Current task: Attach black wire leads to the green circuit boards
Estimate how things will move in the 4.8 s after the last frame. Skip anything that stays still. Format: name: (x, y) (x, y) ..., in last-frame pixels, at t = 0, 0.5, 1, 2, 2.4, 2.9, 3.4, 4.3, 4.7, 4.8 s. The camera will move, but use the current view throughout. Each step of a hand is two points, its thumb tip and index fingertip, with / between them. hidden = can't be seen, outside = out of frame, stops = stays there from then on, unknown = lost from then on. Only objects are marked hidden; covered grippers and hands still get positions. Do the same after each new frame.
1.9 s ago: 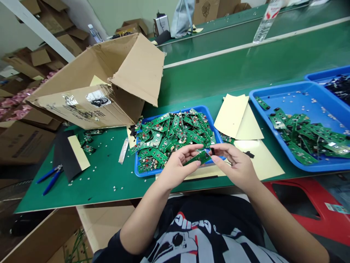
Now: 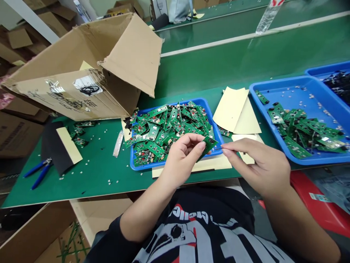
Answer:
green circuit board: (206, 147) (212, 156) (215, 155) (207, 169) (209, 153) (203, 148) (204, 138) (204, 148) (209, 148) (210, 147)
thin black strip: (217, 149) (218, 145) (220, 142) (217, 152) (227, 148) (230, 142) (212, 145) (217, 150) stops
left hand: (209, 144)/(204, 143) (213, 146)/(215, 135) (214, 145)/(217, 137) (217, 157)/(220, 149) (217, 148)/(214, 144) (213, 153)/(219, 135) (213, 149)/(210, 130) (214, 150)/(214, 144) (220, 159)/(215, 142) (221, 159)/(216, 138)
right hand: (227, 151)/(221, 153) (224, 150)/(216, 149) (224, 147)/(219, 147) (227, 152)/(215, 148) (235, 136)/(223, 132) (229, 140)/(228, 144) (224, 156)/(217, 159) (221, 153)/(223, 161) (218, 147)/(213, 152) (218, 144)/(212, 148)

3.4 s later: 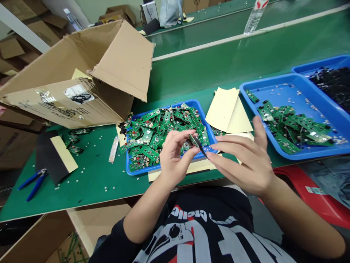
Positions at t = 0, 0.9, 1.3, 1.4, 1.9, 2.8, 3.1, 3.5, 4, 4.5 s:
green circuit board: (192, 142) (193, 152) (198, 150) (199, 150) (197, 159) (203, 173) (203, 165) (199, 157) (194, 157) (191, 159)
thin black strip: (201, 148) (205, 152) (206, 151) (206, 150) (209, 144) (229, 140) (236, 146) (232, 143) (228, 171) (216, 158)
left hand: (202, 151)/(198, 133) (203, 153)/(201, 147) (210, 160)/(203, 145) (210, 161)/(204, 141) (198, 149)/(209, 142) (211, 167)/(214, 172) (210, 161)/(216, 163) (210, 169)/(214, 150) (201, 159)/(207, 161) (199, 161)/(206, 161)
right hand: (214, 158)/(207, 161) (210, 155)/(212, 163) (207, 149)/(202, 154) (207, 147)/(201, 150) (214, 144)/(207, 148) (222, 154)/(211, 147) (296, 125)/(288, 92) (246, 118)/(221, 143) (217, 165)/(222, 179) (219, 160)/(223, 176)

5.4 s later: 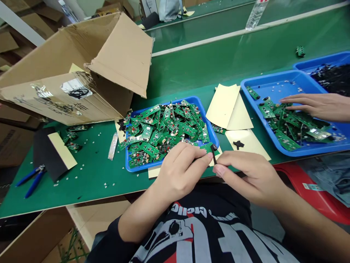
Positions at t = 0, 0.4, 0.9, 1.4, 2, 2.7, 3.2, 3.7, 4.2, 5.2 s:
green circuit board: (207, 149) (204, 152) (208, 162) (206, 161) (206, 148) (204, 146) (203, 147) (205, 149) (211, 134) hidden
thin black strip: (214, 155) (223, 156) (217, 160) (215, 164) (211, 147) (211, 147) (213, 148) (212, 148) (206, 142) hidden
left hand: (206, 160)/(212, 159) (204, 161)/(207, 162) (204, 167)/(206, 173) (208, 164)/(202, 163) (210, 153)/(210, 144) (209, 149)/(206, 148) (203, 147)/(204, 150) (211, 156)/(209, 147) (208, 147)/(208, 128) (227, 140)/(225, 141)
right hand: (217, 166)/(222, 181) (230, 158)/(236, 175) (220, 154)/(222, 165) (213, 153)/(201, 148) (216, 148)/(213, 152) (217, 149)/(216, 155) (221, 147)/(220, 152) (216, 145)/(210, 151) (212, 142)/(208, 133) (232, 133)/(230, 141)

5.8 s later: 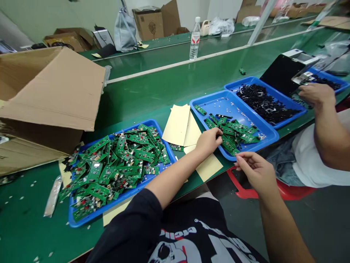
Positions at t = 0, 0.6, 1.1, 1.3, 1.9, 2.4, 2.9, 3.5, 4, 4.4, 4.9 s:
green circuit board: hidden hidden (125, 158) (125, 162) (144, 197) (151, 203) (148, 220) (145, 206) (150, 203) stops
thin black strip: hidden (214, 159) (182, 172) (169, 177) (160, 173) (155, 172) (157, 185) (169, 172) (158, 188) (160, 183) (162, 182)
left hand: (220, 137)/(223, 135) (159, 163)/(162, 154) (144, 154)/(134, 150) (134, 155)/(129, 156) (146, 192)/(146, 179) (153, 202)/(157, 175) (151, 215)/(153, 192) (145, 200)/(150, 180) (149, 196)/(153, 185) (149, 193)/(157, 179) (149, 190)/(158, 179)
right hand: (237, 156)/(236, 157) (213, 162)/(215, 159) (183, 178)/(183, 174) (168, 184)/(169, 178) (156, 175)/(157, 168) (157, 173)/(153, 169) (155, 186)/(155, 170) (177, 176)/(177, 182) (165, 191)/(163, 195) (167, 186)/(169, 188) (166, 186)/(170, 189)

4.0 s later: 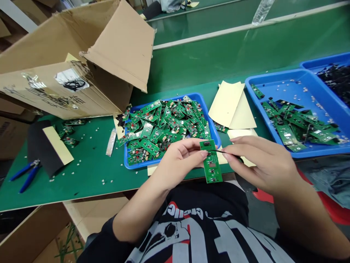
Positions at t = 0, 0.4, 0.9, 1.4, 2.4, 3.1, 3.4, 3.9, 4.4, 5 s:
green circuit board: (211, 161) (214, 164) (213, 163) (209, 162) (208, 164) (212, 155) (201, 145) (201, 145) (200, 145) (205, 147)
thin black strip: (218, 150) (219, 147) (220, 147) (219, 144) (217, 147) (224, 143) (226, 151) (215, 149) (211, 148) (209, 145)
left hand: (212, 155)/(213, 146) (213, 152)/(219, 142) (212, 150)/(218, 143) (211, 145)/(218, 140) (217, 150)/(228, 151) (222, 152)/(225, 160) (210, 152)/(216, 132) (205, 147)/(206, 138) (201, 147)/(204, 141) (211, 155)/(209, 139)
right hand: (227, 155)/(224, 158) (229, 151)/(229, 155) (228, 152)/(228, 156) (230, 148)/(231, 155) (222, 143)/(216, 147) (225, 145)/(220, 127) (261, 115)/(231, 134) (214, 149)/(215, 155) (214, 153)/(223, 167) (212, 145)/(207, 149)

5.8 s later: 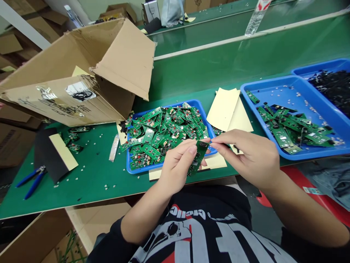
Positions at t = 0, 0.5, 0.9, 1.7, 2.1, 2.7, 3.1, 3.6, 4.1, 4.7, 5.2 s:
green circuit board: (197, 157) (198, 160) (202, 149) (203, 150) (202, 150) (206, 159) (202, 145) (237, 147) (298, 117) (289, 118) (289, 118)
thin black strip: (210, 143) (208, 154) (222, 153) (208, 151) (205, 147) (207, 146) (237, 126) hidden hidden hidden hidden
left hand: (198, 148)/(212, 162) (206, 157)/(210, 172) (206, 157)/(211, 141) (210, 158)/(205, 144) (203, 153)/(211, 137) (206, 151)/(212, 142) (202, 142)/(205, 131) (236, 138)/(240, 134) (242, 136)/(242, 128) (229, 148)/(234, 142) (236, 149)/(236, 144)
right hand: (214, 145)/(207, 148) (217, 154)/(204, 154) (248, 121)/(227, 129) (209, 155)/(215, 160) (210, 150)/(212, 154) (211, 149)/(212, 155) (233, 134)/(235, 128) (241, 150)/(249, 132) (298, 120)/(321, 105) (249, 142)/(242, 139) (242, 147)/(237, 143)

